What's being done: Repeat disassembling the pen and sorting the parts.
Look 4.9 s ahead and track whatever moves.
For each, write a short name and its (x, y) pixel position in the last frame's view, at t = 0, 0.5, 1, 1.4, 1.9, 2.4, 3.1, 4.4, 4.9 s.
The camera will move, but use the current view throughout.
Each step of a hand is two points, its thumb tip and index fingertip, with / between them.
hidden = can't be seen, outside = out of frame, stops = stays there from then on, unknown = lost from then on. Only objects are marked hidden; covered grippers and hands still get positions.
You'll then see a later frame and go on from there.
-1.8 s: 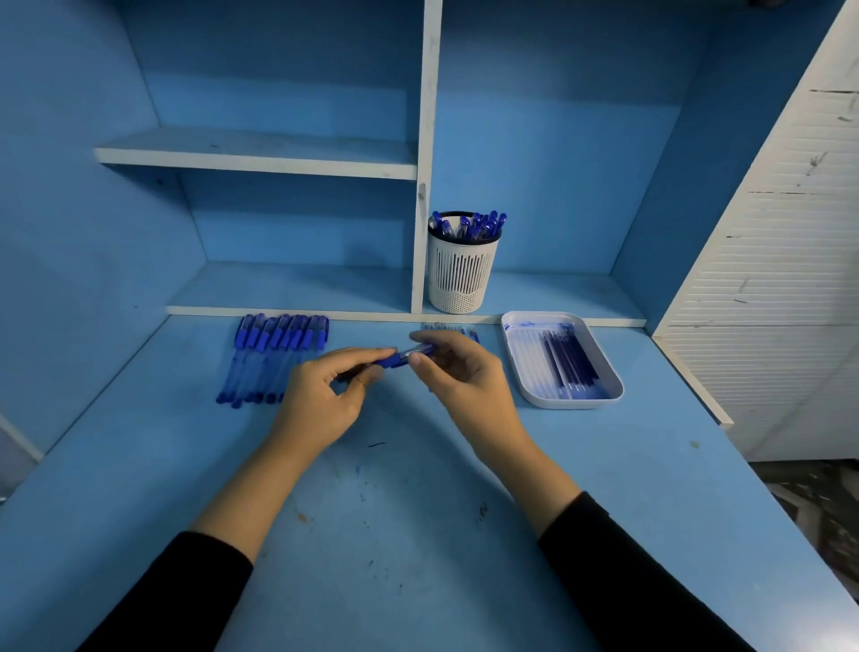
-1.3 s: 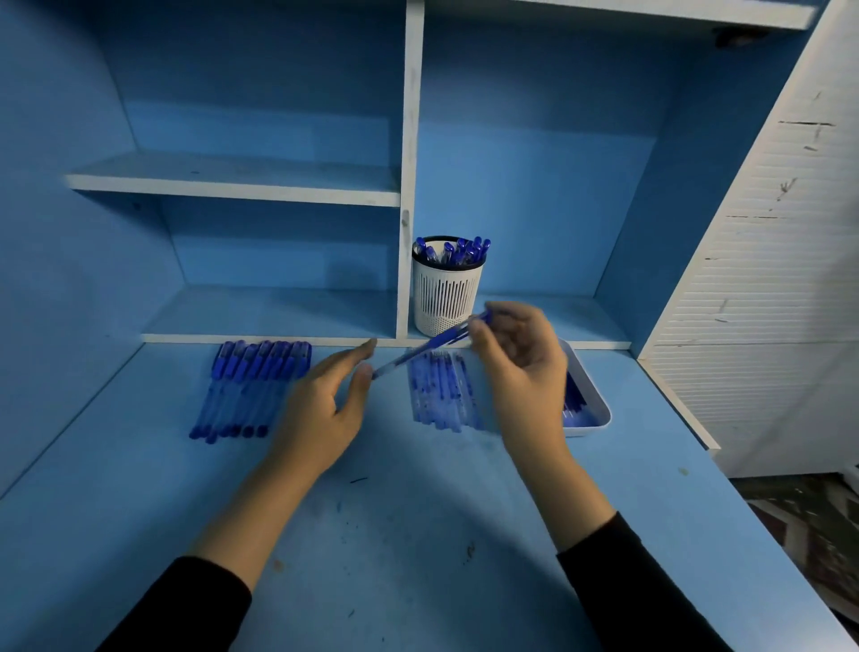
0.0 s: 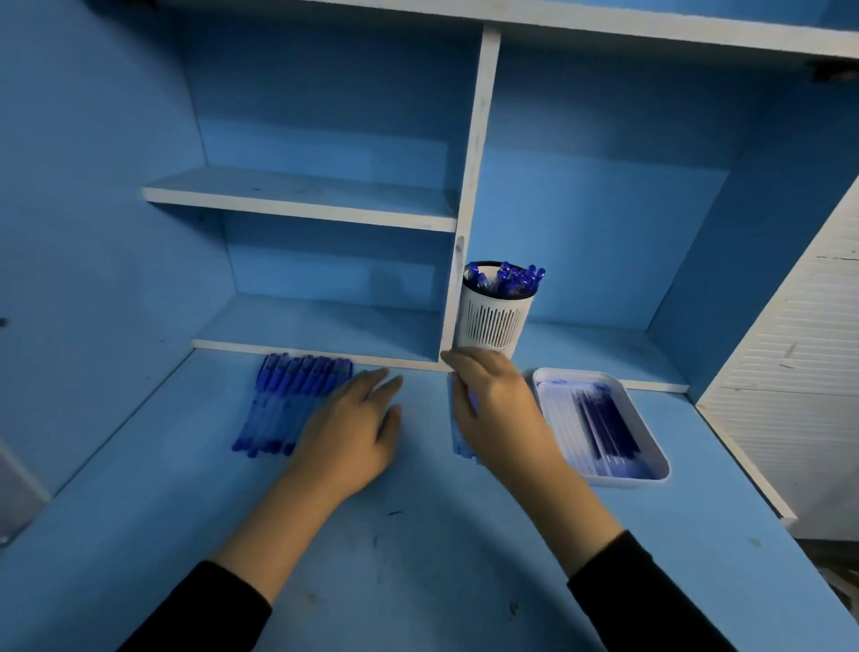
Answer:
blue gel pen: (338, 378) (338, 378) (358, 401) (388, 404) (363, 380) (413, 435) (416, 437) (378, 436) (379, 436)
blue pen cap: (342, 371) (342, 371) (352, 382) (369, 371) (362, 338) (434, 415) (441, 413) (398, 466) (398, 466)
left hand: (397, 408)/(395, 384) (302, 415)/(298, 382) (298, 419)/(297, 380) (326, 408)/(326, 370) (368, 394)/(358, 358) (425, 441)/(428, 418) (413, 441)/(428, 408) (390, 430)/(402, 417) (391, 434)/(404, 417)
right hand: (463, 380)/(447, 359) (340, 419)/(333, 400) (367, 424)/(362, 407) (404, 417)/(395, 397) (394, 433)/(386, 409) (447, 405)/(442, 397) (454, 405)/(446, 398) (423, 431)/(420, 427) (422, 423)/(422, 423)

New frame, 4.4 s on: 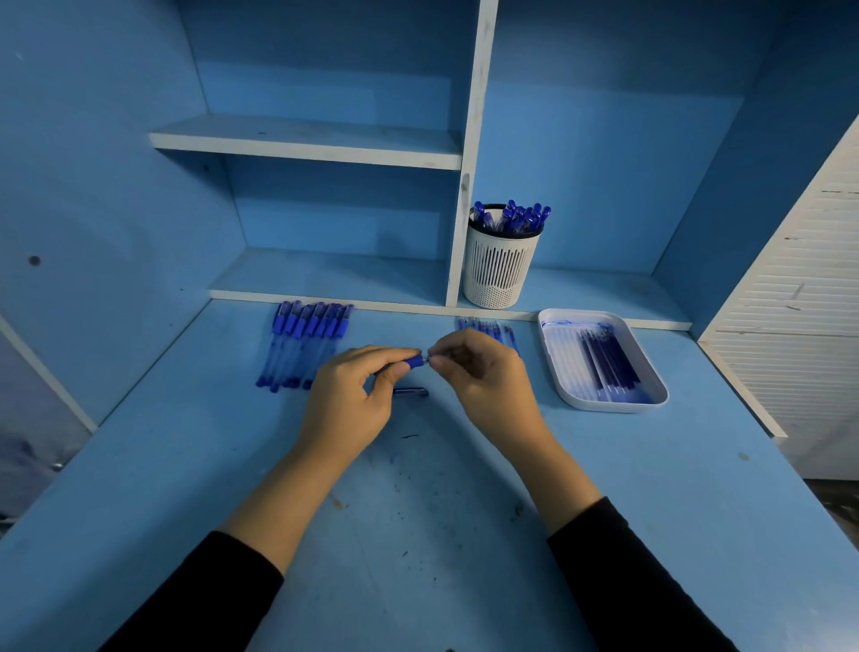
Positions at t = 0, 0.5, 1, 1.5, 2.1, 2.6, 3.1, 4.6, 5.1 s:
blue gel pen: (392, 367) (393, 368) (392, 369) (383, 365) (383, 365) (395, 373) (397, 371) (421, 330) (448, 347)
small metal pen tip: (428, 359) (428, 360) (435, 361) (457, 350) (434, 401) stops
nearly empty pen refill: hidden hidden hidden (422, 354) (423, 355) (435, 366) (476, 334) (505, 350) (521, 361)
left hand: (403, 361)/(414, 350) (404, 366)/(415, 349) (403, 369)/(415, 352) (394, 361)/(405, 347) (395, 363)/(405, 348) (409, 367)/(418, 354) (409, 365)/(416, 350) (427, 329)/(436, 312) (455, 347)/(466, 333)
right hand: (434, 362)/(432, 357) (433, 353)/(433, 354) (434, 364)/(435, 350) (461, 354)/(459, 345) (439, 405)/(434, 396) (439, 364)/(439, 364) (494, 329)/(494, 317) (501, 315)/(494, 311) (598, 367)/(586, 362)

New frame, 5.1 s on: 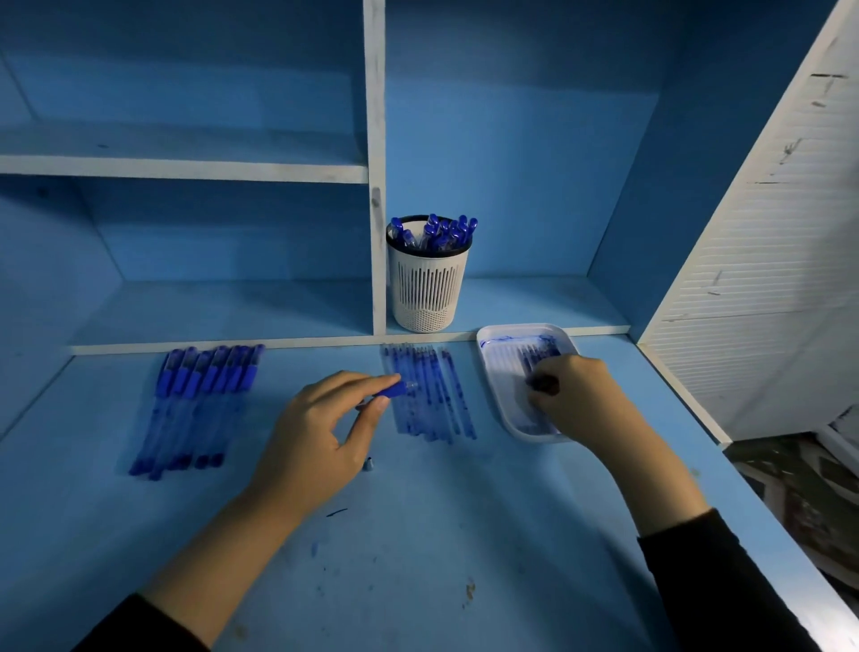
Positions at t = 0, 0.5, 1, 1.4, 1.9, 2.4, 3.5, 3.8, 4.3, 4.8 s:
blue gel pen: (374, 395) (373, 396) (378, 405) (385, 412) (380, 410) (364, 419) (313, 420) (317, 421) (327, 435) (323, 433)
small metal pen tip: (368, 464) (368, 464) hidden hidden hidden hidden (371, 455) (400, 398) (381, 424) (377, 418)
full blue ink refill: (533, 379) (525, 375) (496, 353) (483, 359) (453, 364) (415, 397) (366, 391) (368, 397) hidden hidden
left hand: (382, 396)/(394, 375) (381, 398)/(393, 373) (390, 404)/(401, 380) (398, 411)/(409, 384) (394, 410)/(404, 381) (382, 417)/(394, 392) (335, 413)/(347, 388) (336, 417)/(349, 393) (346, 433)/(364, 413) (339, 432)/(355, 410)
right hand: (544, 389)/(532, 383) (539, 375)/(510, 370) (492, 351)/(491, 346) (481, 353)/(487, 349) (446, 375)/(449, 350) (426, 393)/(428, 386) (381, 457)/(371, 448) (409, 400)/(403, 392) (388, 417)/(385, 423) (390, 433)/(381, 413)

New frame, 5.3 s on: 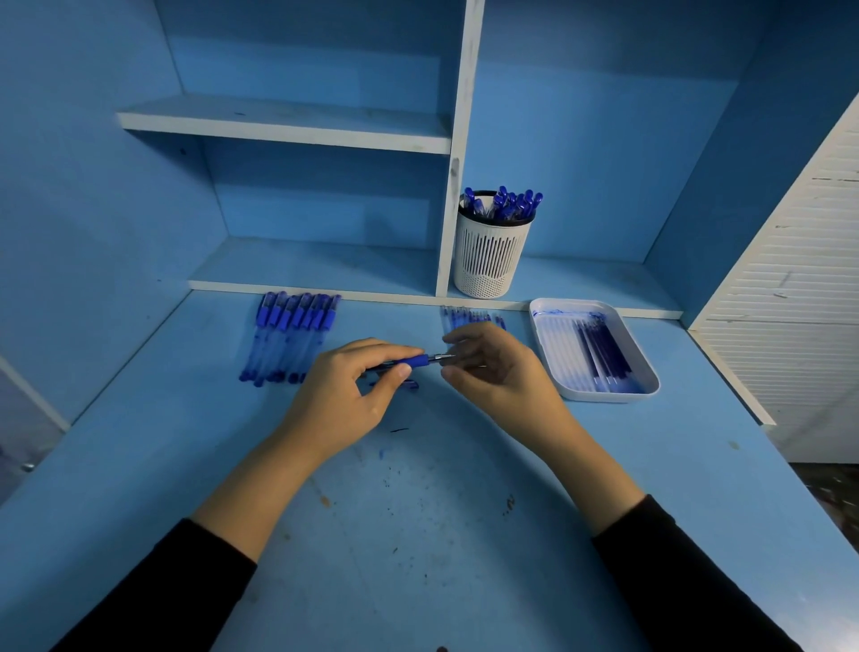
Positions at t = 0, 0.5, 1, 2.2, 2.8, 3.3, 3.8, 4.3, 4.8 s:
blue gel pen: (392, 364) (391, 367) (379, 355) (379, 366) (387, 374) (417, 342) (585, 119) (514, 202) hidden
blue pen cap: (409, 384) (409, 384) (409, 384) (419, 363) (418, 372) (454, 331) (642, 76) hidden hidden
small metal pen tip: (440, 358) (440, 361) (425, 345) hidden hidden hidden hidden hidden hidden
left hand: (404, 366)/(421, 350) (404, 370)/(422, 354) (391, 357)/(407, 339) (386, 370)/(403, 355) (382, 373)/(406, 359) (400, 351)/(412, 323) (421, 338)/(418, 311) (423, 336)/(410, 310) (381, 335)/(381, 318)
right hand: (445, 368)/(444, 351) (438, 371)/(442, 353) (430, 365)/(429, 354) (433, 364)/(428, 355) (430, 368)/(426, 361) (460, 338)/(462, 308) (635, 96)/(642, 81) (521, 183)/(515, 191) (436, 312)/(429, 296)

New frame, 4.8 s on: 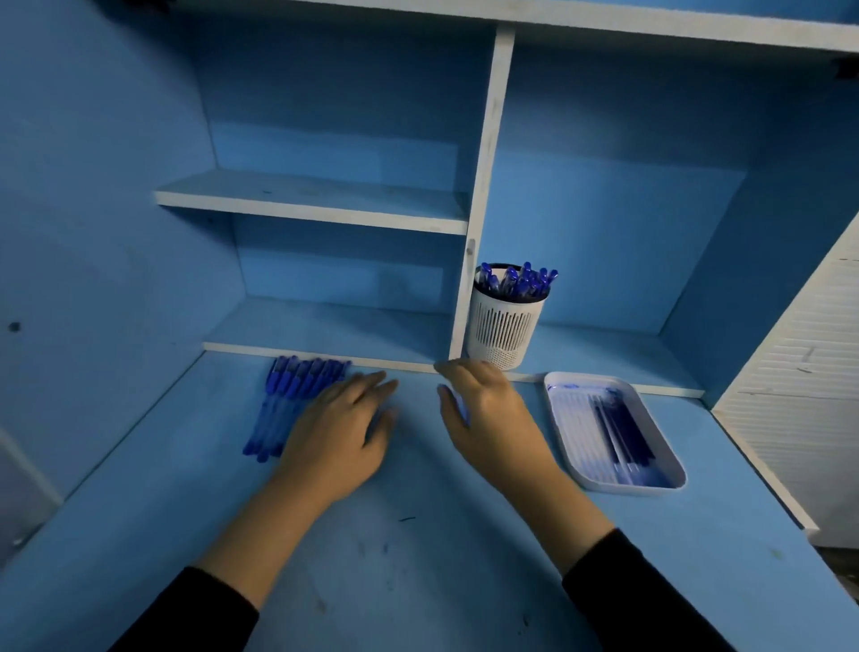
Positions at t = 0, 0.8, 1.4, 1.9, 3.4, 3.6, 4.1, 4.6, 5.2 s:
blue gel pen: (336, 376) (336, 376) (356, 416) (378, 422) (429, 455) (426, 450) (391, 440) (395, 462) (397, 467)
blue pen cap: (340, 372) (340, 372) (355, 384) (366, 365) (451, 423) (447, 414) (423, 450) (422, 470) (422, 470)
small metal pen tip: hidden hidden hidden hidden hidden hidden (422, 403) (437, 443) (445, 445)
left hand: (389, 412)/(390, 390) (298, 414)/(299, 378) (298, 414)/(300, 377) (344, 399)/(345, 360) (426, 444)/(445, 412) (424, 444)/(437, 404) (401, 429)/(405, 400) (411, 455)/(423, 431) (413, 457)/(426, 433)
right hand: (447, 390)/(441, 371) (354, 413)/(340, 401) (362, 423)/(353, 407) (388, 429)/(386, 404) (463, 415)/(452, 409) (464, 400)/(459, 390) (434, 452)/(432, 439) (437, 425)/(436, 453) (452, 445)/(449, 435)

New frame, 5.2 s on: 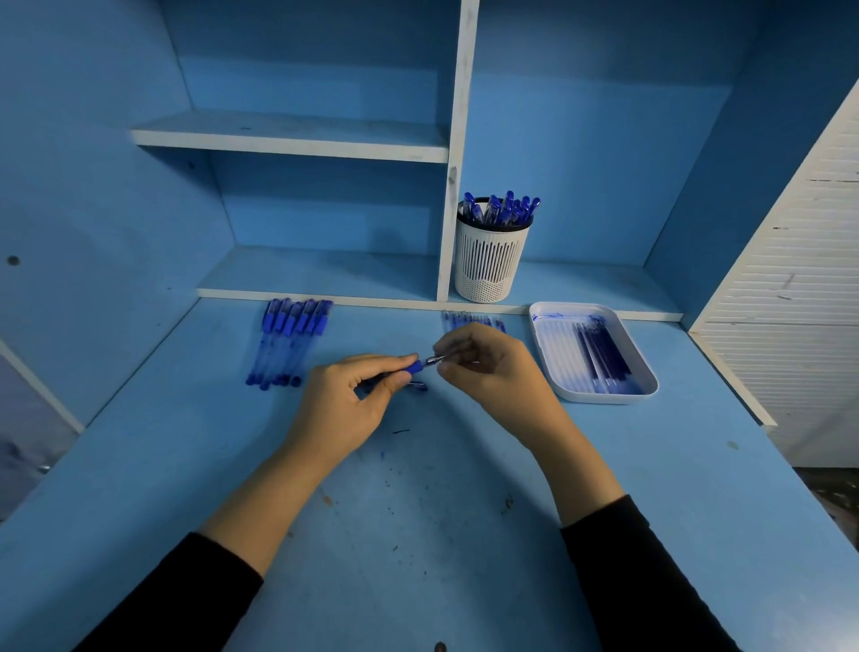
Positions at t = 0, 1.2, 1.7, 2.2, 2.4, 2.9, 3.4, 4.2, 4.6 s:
blue gel pen: (388, 375) (385, 375) (383, 370) (386, 378) (379, 372) (386, 372) (381, 352) (388, 329) (409, 345)
small metal pen tip: (434, 360) (447, 355) (431, 399) stops
nearly empty pen refill: hidden (429, 361) (421, 356) (432, 362) (449, 342) (473, 325) (482, 305) (444, 336) (445, 344)
left hand: (405, 375)/(415, 352) (402, 375)/(412, 354) (395, 372)/(403, 350) (406, 377)/(416, 356) (398, 370)/(406, 350) (404, 370)/(411, 347) (394, 349)/(402, 327) (399, 327)/(406, 310) (420, 343)/(430, 328)
right hand: (441, 362)/(437, 353) (447, 361)/(446, 351) (435, 401)/(432, 397) (431, 370)/(431, 366) (474, 336)/(473, 329) (484, 326)/(480, 314) (486, 311)/(476, 289) (444, 321)/(436, 313) (555, 330)/(545, 323)

